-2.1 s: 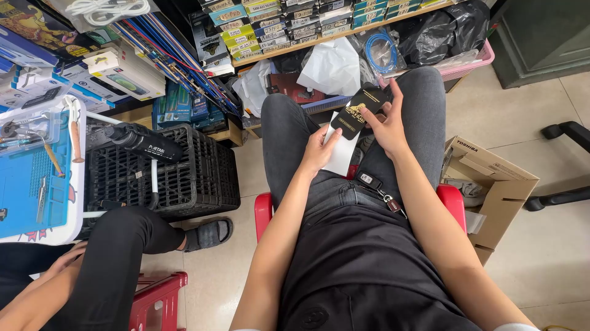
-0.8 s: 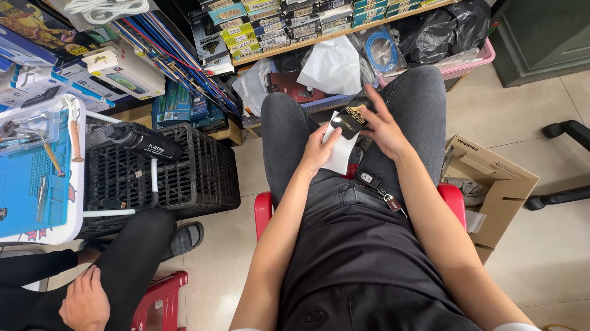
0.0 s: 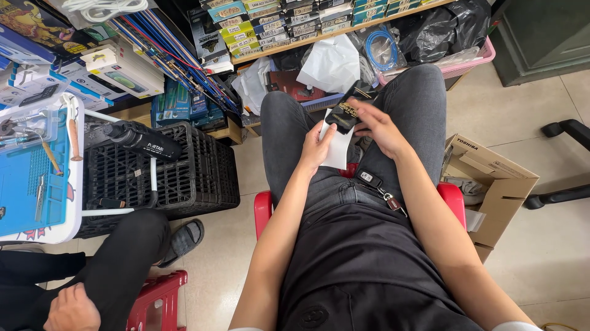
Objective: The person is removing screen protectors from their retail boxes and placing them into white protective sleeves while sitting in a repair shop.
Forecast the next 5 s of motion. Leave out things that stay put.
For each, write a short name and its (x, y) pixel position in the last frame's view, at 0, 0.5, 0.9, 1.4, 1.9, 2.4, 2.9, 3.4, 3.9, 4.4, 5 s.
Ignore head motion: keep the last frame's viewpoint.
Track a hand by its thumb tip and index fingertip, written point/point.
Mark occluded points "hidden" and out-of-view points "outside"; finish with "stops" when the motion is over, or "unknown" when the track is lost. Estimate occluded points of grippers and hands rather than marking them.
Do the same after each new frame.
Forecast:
right hand: (358, 109)/(352, 98) (361, 110)/(360, 92) (344, 131)/(334, 127) (368, 106)/(374, 84) (343, 126)/(332, 118) (357, 113)/(354, 94) (360, 111)/(364, 88) (346, 130)/(334, 119) (345, 124)/(337, 108) (364, 109)/(372, 86) (345, 129)/(336, 131)

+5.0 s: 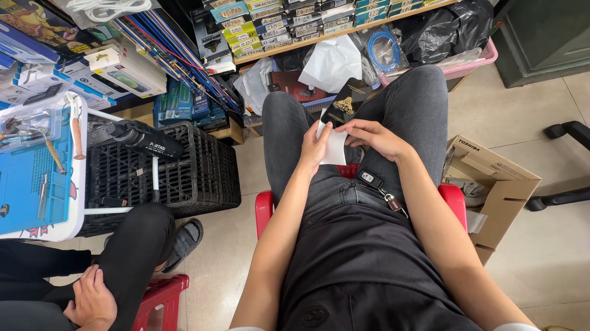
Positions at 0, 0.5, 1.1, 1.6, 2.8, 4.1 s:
black screen protector with gold print: (346, 104) (351, 108) (354, 114) (357, 112) (362, 101) (364, 101)
left hand: (332, 124)/(335, 128) (334, 124)/(337, 127) (343, 125)/(345, 130) (342, 127)/(343, 133) (349, 131)/(347, 128) (343, 126)/(347, 125)
right hand: (347, 129)/(338, 131) (365, 110)/(370, 88) (360, 108)/(362, 89) (352, 119)/(347, 100) (367, 101)/(362, 103) (369, 104)/(375, 81)

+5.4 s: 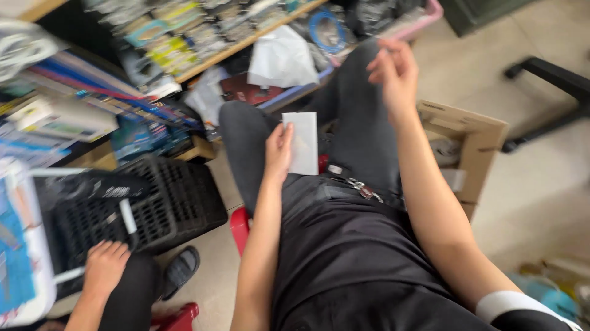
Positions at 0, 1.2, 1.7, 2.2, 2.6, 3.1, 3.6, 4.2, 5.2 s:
white protective sleeve: (301, 143) (315, 141) (325, 131) (366, 144) (406, 156) (402, 160) hidden hidden hidden
stack of white sleeves: hidden (419, 172) (470, 126) (356, 178) (364, 163) (365, 168) (348, 155) (318, 141) (249, 138)
black and silver retail box: hidden (431, 120) (431, 120) (431, 120) (427, 121) (422, 122) (426, 114) (373, 102) (279, 134)
left hand: (291, 126)/(295, 133) (310, 127)/(312, 138) (313, 122)/(316, 112) (340, 143)/(362, 155) (395, 165)/(399, 164) (387, 171)/(397, 175) (358, 147)/(370, 149) (317, 120)/(344, 127) (233, 125)/(241, 121)
right hand: (382, 53)/(380, 44) (441, 178)/(440, 176) (488, 130)/(486, 121) (377, 158)/(362, 138) (427, 72)/(430, 58) (418, 126)/(425, 127) (427, 119)/(427, 119) (387, 117)/(387, 112) (290, 154)/(275, 115)

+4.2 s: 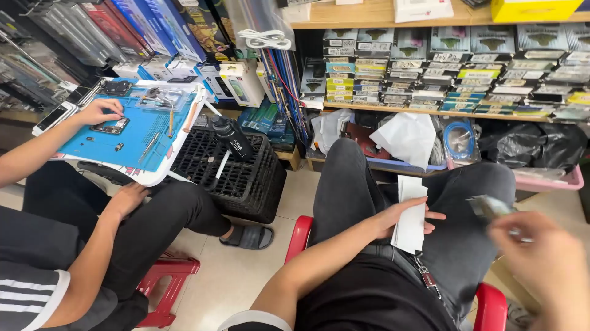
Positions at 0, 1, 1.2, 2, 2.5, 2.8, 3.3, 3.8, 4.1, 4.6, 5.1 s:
stack of white sleeves: (410, 213) (351, 175) (347, 174) (343, 172) hidden hidden hidden hidden hidden hidden hidden
black and silver retail box: (493, 213) (389, 186) (392, 190) (382, 190) (393, 182) (395, 179) (399, 175) (402, 175) (403, 174) (401, 177) (424, 169)
left hand: (426, 197)/(444, 218) (352, 157)/(356, 159) (342, 155)/(338, 156) (337, 151)/(326, 149) (385, 173)/(390, 162) (388, 177)/(387, 155) (386, 172)/(395, 156) (391, 178)/(392, 154) (387, 172)/(391, 158) (386, 180)/(392, 166) (378, 169)/(382, 161)
right hand: (495, 234)/(496, 231) (381, 207)/(390, 172) (389, 210)/(397, 179) (374, 207)/(379, 179) (383, 196)/(397, 173) (385, 193)/(401, 169) (391, 192)/(408, 164) (393, 191)/(411, 162) (393, 191)/(411, 163) (390, 194)/(407, 166) (405, 185)/(434, 159)

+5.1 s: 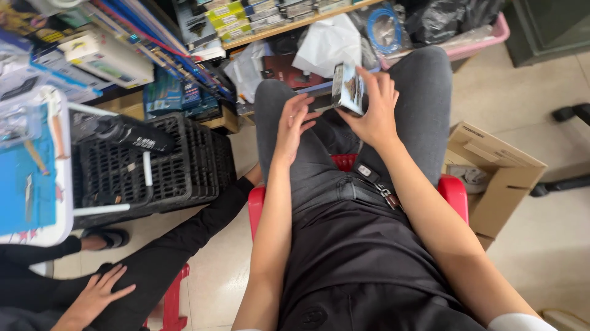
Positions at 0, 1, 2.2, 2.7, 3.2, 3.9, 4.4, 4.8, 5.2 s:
black and silver retail box: (349, 89) (469, 228) hidden hidden hidden hidden hidden hidden hidden
black and silver retail box: (199, 32) (199, 32) (199, 32) (198, 34) (198, 50) (378, 96) (356, 95) (347, 106) (346, 102)
left hand: (305, 105)/(306, 94) (313, 108)/(314, 97) (221, 67)/(209, 37) (222, 69)/(208, 37) (209, 82)/(204, 58) (361, 141)/(345, 101) (330, 112)/(345, 121) (325, 107)/(347, 112) (328, 110)/(349, 118)
right hand: (339, 111)/(357, 70) (433, 214)/(443, 195) (443, 93)/(436, 90) (407, 79)/(400, 77) (335, 101)/(331, 99) (372, 81)/(353, 83) (331, 119)/(339, 98) (323, 121)/(344, 84) (325, 121)/(349, 82)

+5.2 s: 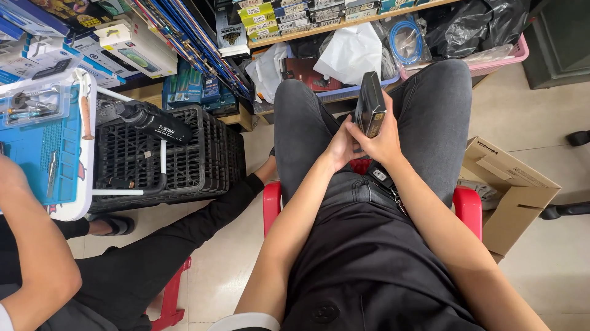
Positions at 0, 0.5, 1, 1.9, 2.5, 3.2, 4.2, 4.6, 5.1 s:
black and silver retail box: (370, 107) (374, 112) (386, 110) (399, 107) (395, 107) (364, 116) (393, 108) (377, 103) (376, 107)
right hand: (349, 123)/(376, 87) (352, 123)/(373, 95) (372, 114)/(387, 100) (398, 98)/(416, 92) (396, 99)/(409, 94) (347, 127)/(367, 96) (388, 109)/(399, 92) (360, 115)/(395, 69) (367, 109)/(391, 70)

